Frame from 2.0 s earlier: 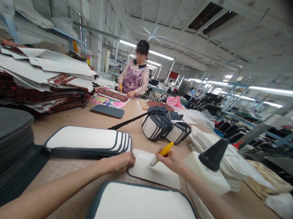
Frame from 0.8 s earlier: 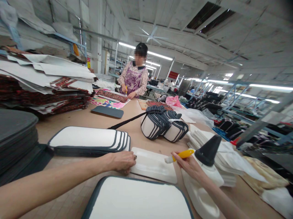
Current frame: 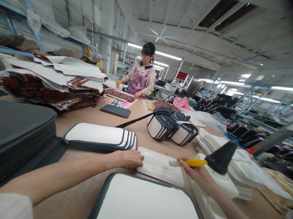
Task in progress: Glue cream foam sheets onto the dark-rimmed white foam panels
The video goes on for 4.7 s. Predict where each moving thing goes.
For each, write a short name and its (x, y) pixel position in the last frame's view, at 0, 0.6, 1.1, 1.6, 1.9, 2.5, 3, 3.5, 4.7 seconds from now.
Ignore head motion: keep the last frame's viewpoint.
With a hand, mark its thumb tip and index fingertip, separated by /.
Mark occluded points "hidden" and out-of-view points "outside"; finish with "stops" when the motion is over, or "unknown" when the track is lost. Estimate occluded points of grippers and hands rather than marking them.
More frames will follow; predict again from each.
yellow-handled glue brush: (189, 163) (189, 164) (190, 166) (188, 157) (228, 152) outside outside outside outside
cream foam sheet: (160, 167) (160, 166) (160, 167) (163, 142) (172, 134) outside outside outside outside
left hand: (136, 166)/(135, 168) (136, 168)/(134, 171) (136, 170)/(133, 173) (143, 128)/(145, 130) (143, 109)/(143, 101) (115, 210)/(125, 194) (112, 211)/(125, 191) (110, 209)/(123, 189) (112, 201)/(123, 186)
right hand: (180, 161)/(178, 163) (179, 160)/(175, 159) (181, 161)/(177, 161) (181, 158)/(179, 150) (207, 147)/(211, 133) outside/(211, 202) outside/(204, 202) outside/(202, 204) outside/(198, 210)

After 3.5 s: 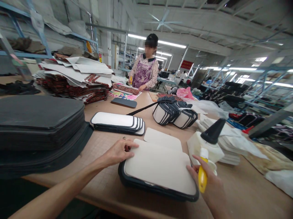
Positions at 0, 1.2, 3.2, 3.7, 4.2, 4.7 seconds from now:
yellow-handled glue brush: (203, 172) (199, 170) (205, 151) (213, 170) (204, 167) (172, 125)
cream foam sheet: (160, 167) (157, 163) (154, 162) hidden hidden hidden
dark-rimmed white foam panel: (113, 120) (113, 120) (120, 107) (161, 163) (158, 164) (154, 161)
left hand: (132, 155)/(138, 147) (133, 152)/(138, 147) (131, 94)/(131, 96) (138, 141)/(145, 131) (136, 153)/(140, 147) (141, 137)/(144, 140)
right hand: (188, 166)/(192, 157) (188, 164)/(189, 159) (183, 152)/(187, 145) (197, 159)/(202, 159) (197, 160)/(196, 152) (166, 121)/(167, 127)

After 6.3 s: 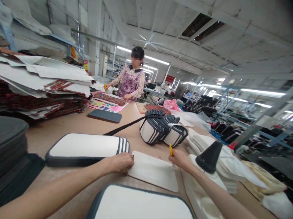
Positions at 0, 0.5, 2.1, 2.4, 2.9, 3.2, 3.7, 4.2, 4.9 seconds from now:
yellow-handled glue brush: (171, 151) (183, 155) outside outside (272, 213) (263, 211) (227, 211) outside outside
cream foam sheet: (153, 170) (156, 173) hidden (156, 175) (174, 166) (181, 197) (161, 201) outside outside
right hand: (164, 154)/(165, 153) (173, 155)/(173, 157) (188, 214)/outside outside (243, 206)/(237, 170) (230, 201)/(224, 166) (220, 206)/(204, 174) outside outside

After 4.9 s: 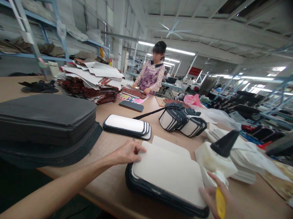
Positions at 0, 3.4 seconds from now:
dark-rimmed white foam panel: (125, 124) (167, 162)
left hand: (139, 160)/(147, 153) (166, 156)/(167, 148)

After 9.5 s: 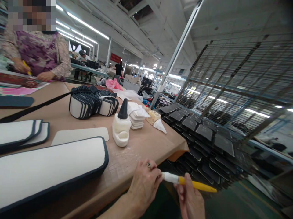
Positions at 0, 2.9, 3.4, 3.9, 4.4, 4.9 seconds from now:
yellow-handled glue brush: (189, 182) (130, 134) (138, 137) (134, 139) (94, 117) (84, 124)
right hand: (186, 175)/(183, 191) (123, 133)/(125, 136) (131, 135)/(133, 138) (128, 143)/(129, 143) (87, 117)/(89, 120) (79, 126)/(82, 128)

